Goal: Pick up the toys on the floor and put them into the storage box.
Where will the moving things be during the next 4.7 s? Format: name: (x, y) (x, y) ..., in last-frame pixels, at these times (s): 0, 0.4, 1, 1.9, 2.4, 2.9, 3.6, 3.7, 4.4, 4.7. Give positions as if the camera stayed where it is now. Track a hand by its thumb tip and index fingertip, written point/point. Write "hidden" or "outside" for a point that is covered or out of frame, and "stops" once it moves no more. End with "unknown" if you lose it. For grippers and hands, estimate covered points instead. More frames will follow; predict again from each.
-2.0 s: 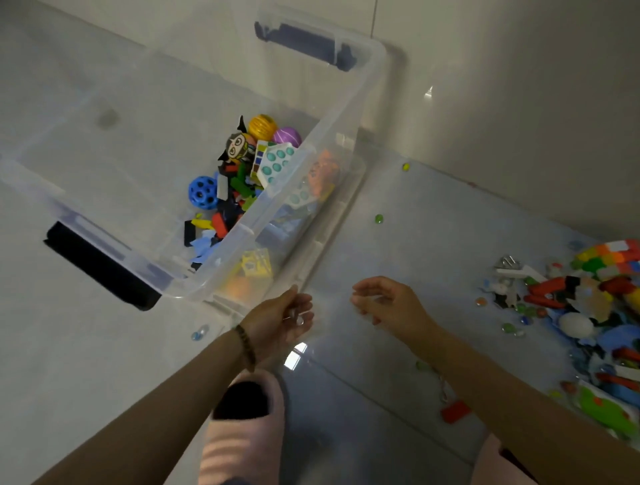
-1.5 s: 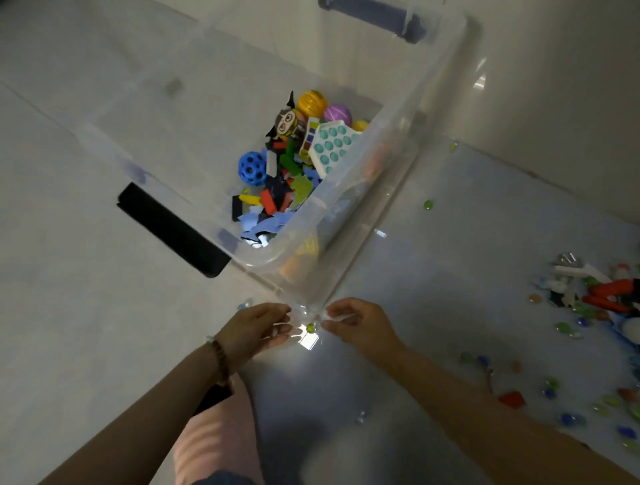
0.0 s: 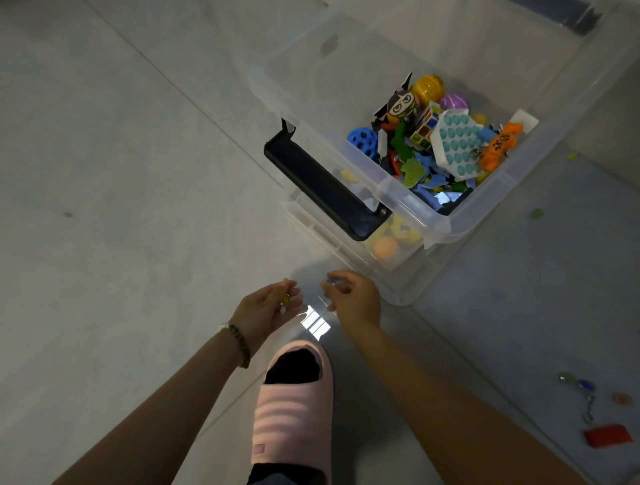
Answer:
handful of glass marbles: (285, 300) (333, 310) (399, 377) (433, 395) (437, 404) (508, 379) (535, 331) (536, 338) (555, 340) (562, 312)
yellow-green glass marble: (285, 299) (337, 305) (406, 375) (438, 391) (441, 401) hidden hidden hidden hidden hidden
orange glass marble: hidden outside outside outside outside (498, 423) (525, 332) (529, 340) hidden hidden
light green glass marble: (567, 378) (567, 378) (567, 378) (567, 378) (567, 378) (573, 371) (582, 361) (587, 340) hidden hidden
blue glass marble: (586, 385) (586, 385) (586, 385) (586, 385) (586, 385) (586, 385) (562, 361) (559, 358) (536, 336) hidden
orange glass marble: (622, 399) (622, 399) (622, 399) (622, 399) (622, 399) (622, 399) (624, 389) (624, 387) (626, 377) (573, 304)
left hand: (286, 281)/(298, 285) (324, 276)/(349, 289) (406, 345)/(423, 366) (441, 374)/(457, 381) (446, 382)/(461, 392) (513, 350)/(543, 374) (537, 305)/(566, 327) (539, 310)/(567, 333) (562, 323)/(586, 334) (567, 287)/(588, 303)
right hand: (324, 280)/(328, 275) (336, 287)/(335, 279) (446, 425)/(440, 397) outside/(472, 484) outside/(471, 484) (535, 384)/(540, 376) (575, 364)/(576, 351) (580, 344)/(587, 332) (612, 380)/(622, 372) (610, 287)/(621, 281)

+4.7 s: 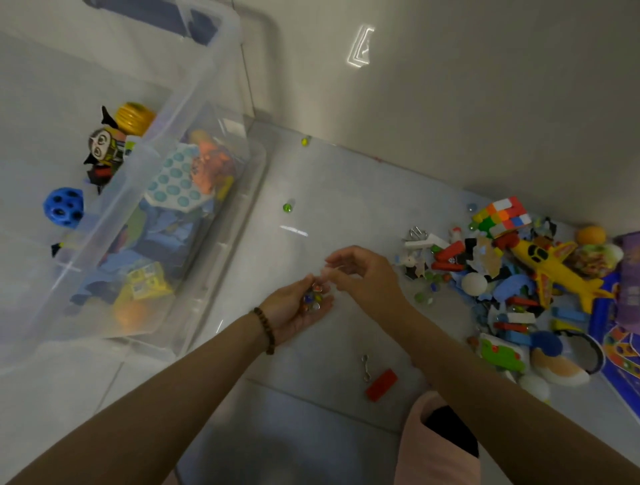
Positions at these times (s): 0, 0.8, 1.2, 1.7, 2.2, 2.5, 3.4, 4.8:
handful of glass marbles: (313, 299) (264, 226) (275, 215) (277, 209) (281, 211) (306, 230) (351, 297) (312, 289)
green glass marble: (288, 207) (284, 191) (276, 213) hidden hidden hidden hidden hidden
yellow glass marble: (305, 141) (305, 141) (305, 141) (304, 142) (293, 158) hidden hidden hidden
left hand: (311, 274)/(330, 281) (253, 209)/(275, 206) (275, 198)/(283, 195) (277, 192)/(283, 189) (272, 191)/(293, 193) (301, 207)/(321, 211) (351, 275)/(369, 284) (313, 266)/(329, 272)
right hand: (323, 270)/(327, 262) (281, 195)/(283, 189) (304, 155)/(310, 152) (297, 140)/(307, 140) (291, 161)/(293, 159) (358, 192)/(359, 185) (398, 300)/(400, 289) (350, 268)/(348, 257)

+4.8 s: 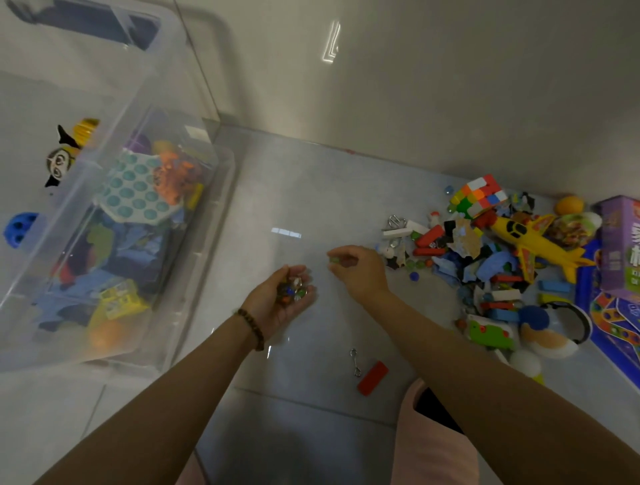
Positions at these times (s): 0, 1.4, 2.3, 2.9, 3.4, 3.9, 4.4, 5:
handful of glass marbles: (292, 290) (346, 321) (136, 97) hidden hidden hidden hidden hidden
small metal wire puzzle: (355, 363) (355, 363) (355, 363) (355, 363) (355, 363) (355, 363) (352, 365) (338, 361)
green glass marble: (404, 339) (404, 339) (230, 63) hidden hidden hidden hidden hidden
left hand: (291, 267)/(308, 271) (344, 297)/(367, 310) (130, 60)/(148, 55) (19, 166)/(30, 165) (219, 88)/(209, 31) (358, 379)/(356, 345) (354, 374)/(354, 351) (337, 347)/(333, 335)
right hand: (330, 265)/(328, 254) (411, 348)/(412, 335) (220, 57)/(209, 33) (62, 164)/(38, 124) (350, 216)/(359, 160) (422, 355)/(427, 335) (401, 366)/(407, 350) (375, 375)/(371, 358)

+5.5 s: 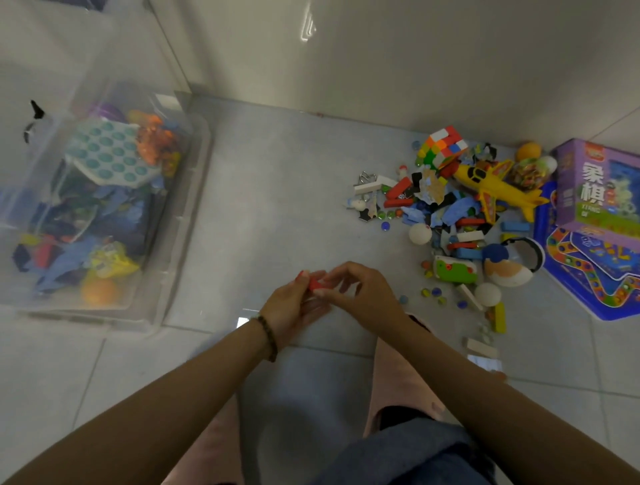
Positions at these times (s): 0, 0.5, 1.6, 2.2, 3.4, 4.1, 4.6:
red rectangular block: (316, 286) (249, 304) (333, 291) (352, 297) (362, 302) (364, 294) (365, 289)
small metal wire puzzle: (311, 310) (305, 316) hidden (351, 302) (365, 315) hidden hidden
pair of blue glass marbles: hidden (395, 306) (395, 306) (404, 300) (366, 306) hidden hidden
left hand: (307, 272)/(329, 278) (248, 276)/(267, 292) (322, 268)/(347, 281) (351, 274)/(376, 286) (365, 284)/(391, 295) (373, 266)/(387, 285) (371, 262)/(393, 275)
right hand: (315, 291)/(325, 281) (299, 304)/(314, 283) (383, 277)/(390, 268) (396, 303)/(397, 295) (433, 294)/(435, 285) (441, 300)/(444, 291) (414, 283)/(419, 276)

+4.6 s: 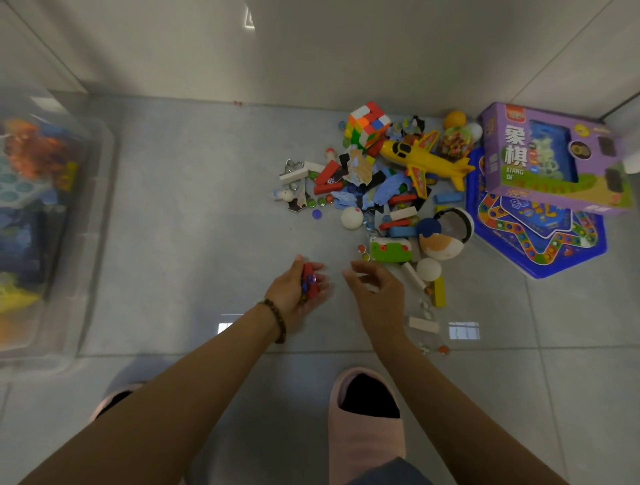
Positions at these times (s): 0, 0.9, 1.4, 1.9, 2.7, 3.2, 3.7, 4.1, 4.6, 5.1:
red rectangular block: (310, 281) (298, 273) (295, 271) (277, 255) (71, 289) outside stops
yellow glass marble: hidden hidden hidden hidden hidden hidden (55, 264) (55, 264) (54, 278) (46, 269)
left hand: (301, 254)/(325, 265) (287, 241)/(309, 253) (281, 236)/(302, 246) (254, 210)/(276, 227) outside (5, 100)/(25, 111) (93, 280)/(90, 274) (52, 299)/(49, 291) (36, 314)/(34, 303) (32, 283)/(64, 278)
right hand: (346, 271)/(352, 262) (342, 230)/(361, 216) (346, 222)/(355, 215) (341, 214)/(338, 210) outside (209, 156)/(203, 150) (220, 233)/(219, 220) (96, 263)/(99, 242) (48, 281)/(60, 264) (49, 274)/(39, 265)

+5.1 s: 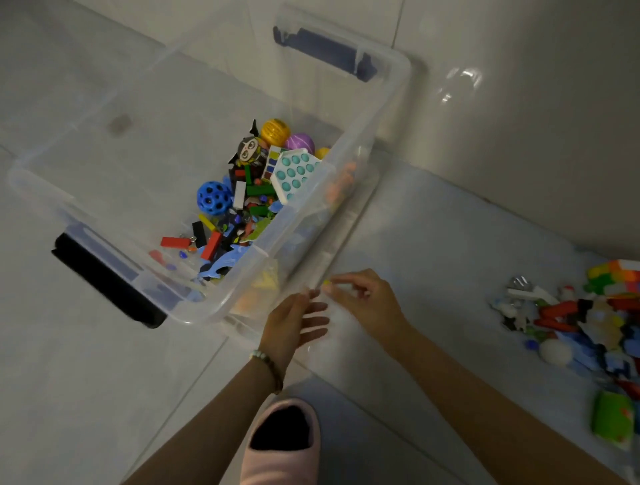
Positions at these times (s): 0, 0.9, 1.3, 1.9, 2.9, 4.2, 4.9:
white ping-pong ball: (555, 352) (566, 351) (474, 349) (455, 342) (464, 365) (453, 359) (496, 394)
yellow glass marble: (327, 285) (495, 364) hidden hidden hidden hidden hidden
green glass marble: hidden hidden hidden hidden (566, 348) (566, 348) (609, 442)
left hand: (307, 287)/(323, 293) (500, 332)/(525, 361) (494, 320)/(503, 337) (470, 316)/(480, 329) (478, 341)/(499, 357) (470, 336)/(487, 350) (532, 370)/(536, 386)
right hand: (324, 288)/(326, 281) (552, 351)/(570, 339) (531, 356)/(551, 338) (523, 338)/(528, 326) unknown

